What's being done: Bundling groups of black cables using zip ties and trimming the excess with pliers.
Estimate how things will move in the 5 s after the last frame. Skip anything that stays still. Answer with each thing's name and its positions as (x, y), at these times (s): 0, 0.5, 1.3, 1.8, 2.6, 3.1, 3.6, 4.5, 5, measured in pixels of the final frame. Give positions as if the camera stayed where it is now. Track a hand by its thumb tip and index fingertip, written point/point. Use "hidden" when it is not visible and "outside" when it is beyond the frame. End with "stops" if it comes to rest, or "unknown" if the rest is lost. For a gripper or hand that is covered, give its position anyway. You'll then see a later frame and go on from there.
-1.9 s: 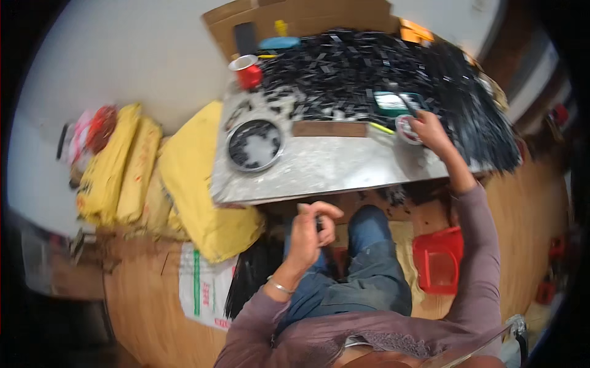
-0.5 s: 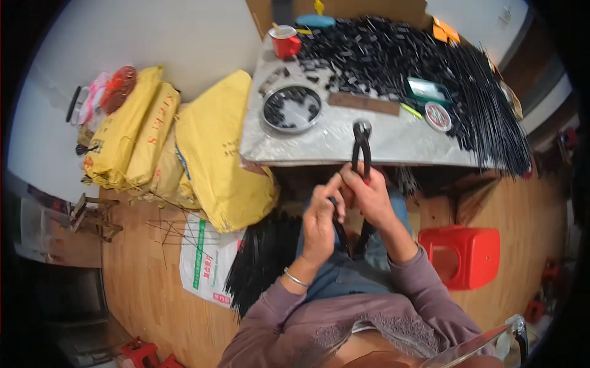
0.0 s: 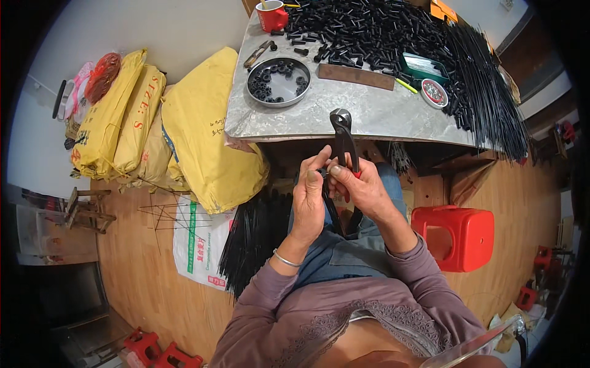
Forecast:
red-handled pliers: (346, 150) (347, 150) (328, 188) (364, 211) (391, 205) (363, 159) (394, 109) (404, 112) (404, 112)
tied bundle of black rods: (330, 202) (330, 203) (322, 206) (323, 212) (341, 214) (327, 187) hidden hidden hidden
left hand: (312, 171)/(325, 150) (315, 170)/(328, 149) (298, 165)/(324, 157) (298, 156)/(334, 177) (323, 157)/(347, 184) (292, 127)/(317, 128) (196, 175)/(189, 171) (258, 204)/(254, 203) (288, 197)/(288, 194)
right hand: (334, 165)/(328, 168) (332, 166)/(329, 168) (325, 197)/(320, 173) (364, 220)/(350, 218) (384, 221)/(382, 223) (366, 175)/(375, 165) (390, 119)/(404, 108) (469, 70)/(471, 75) (461, 53)/(458, 63)

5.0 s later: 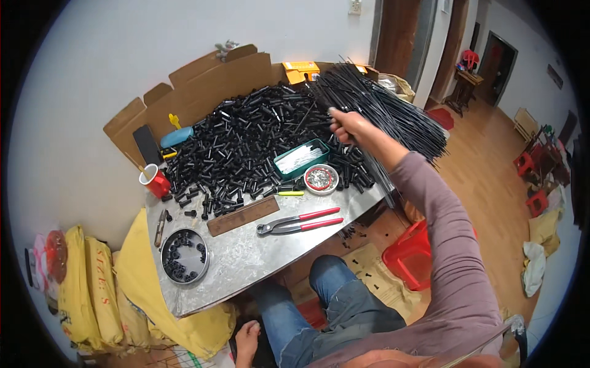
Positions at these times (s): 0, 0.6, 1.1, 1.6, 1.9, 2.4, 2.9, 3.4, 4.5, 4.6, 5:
bundle of thin black rods: (350, 136) (320, 89) (249, 248) (160, 154) (157, 157) (182, 177) (187, 177) (189, 203) (219, 188) (220, 184) (239, 183)
left hand: (258, 326)/(257, 323) (264, 336)/(262, 332) (218, 247)/(252, 236) (169, 136)/(187, 146) (152, 134)/(169, 136) (173, 155)/(189, 155) (172, 141)/(177, 152) (159, 152)/(168, 150) (205, 152)/(210, 144) (207, 150)/(213, 144) (223, 149)/(231, 145)
right hand: (330, 112)/(333, 125) (299, 61)/(300, 64) (245, 263)/(249, 274) (207, 232)/(207, 228) (200, 230)/(206, 237) (209, 222)/(215, 225) (230, 210)/(226, 218) (303, 105)/(300, 119) (298, 229)/(298, 215) (301, 225)/(301, 215) (265, 206)/(266, 208)

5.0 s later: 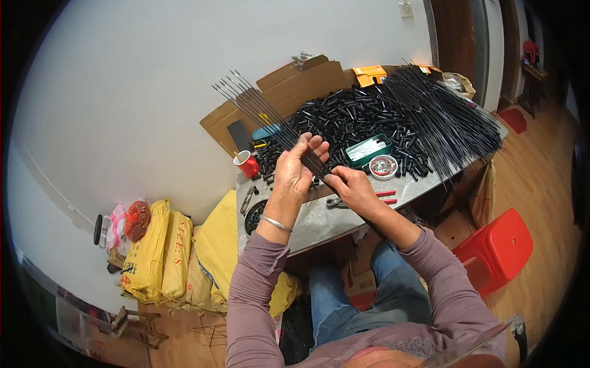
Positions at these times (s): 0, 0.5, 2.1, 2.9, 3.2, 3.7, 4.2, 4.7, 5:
bundle of thin black rods: (312, 162) (238, 179) (188, 290) (149, 333) (153, 333) (199, 284) (271, 204) (286, 171) (296, 170)
single thin black rod: hidden (327, 229) (253, 300) (262, 319) hidden hidden hidden hidden hidden
left hand: (301, 137)/(307, 135) (201, 148)/(211, 143) (163, 277)/(168, 273) (127, 322)/(130, 318) (131, 323)/(131, 317) (196, 275)/(199, 265) (265, 199)/(275, 182) (285, 164)/(292, 156) (300, 163)/(304, 155)
right hand: (329, 179)/(332, 182) (353, 238)/(348, 244) (301, 300)/(302, 305) (323, 304)/(327, 302) (227, 324)/(217, 312) (230, 274)/(212, 246) (356, 156)/(351, 143) (427, 121)/(431, 122) (427, 116)/(431, 117)

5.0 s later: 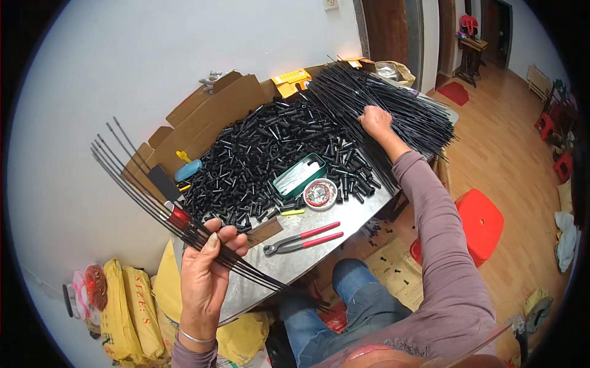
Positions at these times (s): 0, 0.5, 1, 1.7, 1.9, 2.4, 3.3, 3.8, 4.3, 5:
bundle of thin black rods: (210, 245) (232, 224) (221, 234) (225, 265) (231, 280) (257, 255) (245, 271) (244, 266) (244, 270) (250, 275)
single thin black rod: (367, 120) (250, 189) hidden hidden hidden hidden hidden hidden hidden hidden
thin silver tie wire: hidden hidden hidden hidden hidden hidden hidden hidden (265, 192) (238, 246)
left hand: (211, 237)/(216, 221) (230, 209)/(242, 202) (216, 219)/(225, 211) (234, 285)/(245, 268) (248, 299)/(258, 286) (284, 274)/(290, 263) (240, 268)/(242, 248) (242, 260)/(247, 249) (237, 255)/(242, 245) (239, 255)/(242, 245)
right hand: (363, 118)/(368, 117) (255, 190)/(254, 183) (290, 229)/(291, 219) (248, 270)/(238, 260) (249, 231)/(234, 222) (229, 225)/(222, 227) (248, 289)/(235, 279) (295, 174)/(295, 170) (266, 189)/(269, 187) (251, 245)/(244, 242)

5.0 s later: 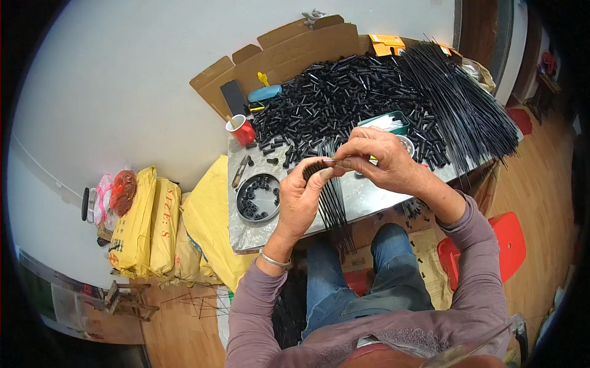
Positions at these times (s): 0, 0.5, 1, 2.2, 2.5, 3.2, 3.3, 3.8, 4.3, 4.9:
bundle of thin black rods: (330, 195) (331, 199) (333, 200) (337, 203) (339, 200) (344, 195) (344, 195) (346, 211) (344, 204) (339, 203)
thin silver tie wire: (332, 160) (333, 166) (332, 171) (327, 169) (321, 166) (328, 128) (329, 130) (377, 178) (379, 189) (366, 220)
thin silver tie wire: hidden hidden hidden hidden hidden hidden hidden (367, 117) (343, 152) (338, 156)
left hand: (328, 170)/(332, 162) (333, 175)/(337, 165) (335, 184)/(337, 171) (343, 187)/(341, 173) (357, 214)/(351, 183) (360, 224)/(339, 181) (361, 225)/(341, 183) (362, 238)/(348, 194) (361, 241)/(350, 198) (360, 245)/(349, 202)
right hand: (346, 163)/(341, 158) (345, 167)/(343, 163) (338, 173)/(341, 165) (324, 182)/(331, 163) (312, 174)/(317, 166) (377, 122)/(378, 121) (380, 124)/(382, 121) (368, 117)/(369, 115) (350, 153)/(350, 150) (351, 158)/(347, 154)

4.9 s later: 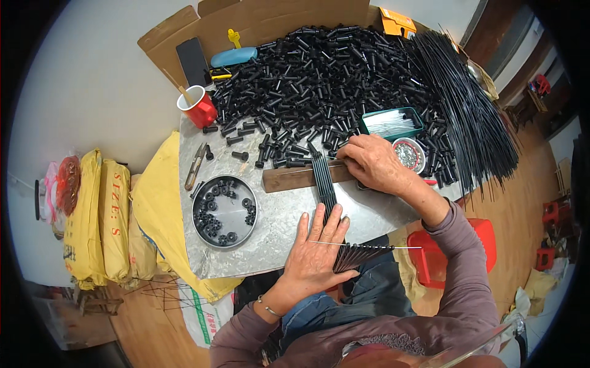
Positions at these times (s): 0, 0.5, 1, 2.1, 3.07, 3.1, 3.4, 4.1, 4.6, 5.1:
thin silver tie wire: (365, 246) (365, 247) (351, 250) (352, 235) (355, 243) (355, 243) (364, 248) (373, 250) (378, 249) (383, 248)
thin silver tie wire: (334, 156) (332, 157) (333, 156) (326, 156) (321, 164) (317, 164) (311, 167) (312, 168) (313, 167) (317, 167)
right hand: (351, 161)/(346, 156) (352, 160)/(347, 156) (346, 154)/(345, 153) (335, 156)/(337, 155) (351, 146)/(352, 143) (348, 149)/(348, 146) (338, 156)/(338, 155) (337, 158)/(336, 154) (338, 157)/(336, 152) (334, 155)/(330, 151)

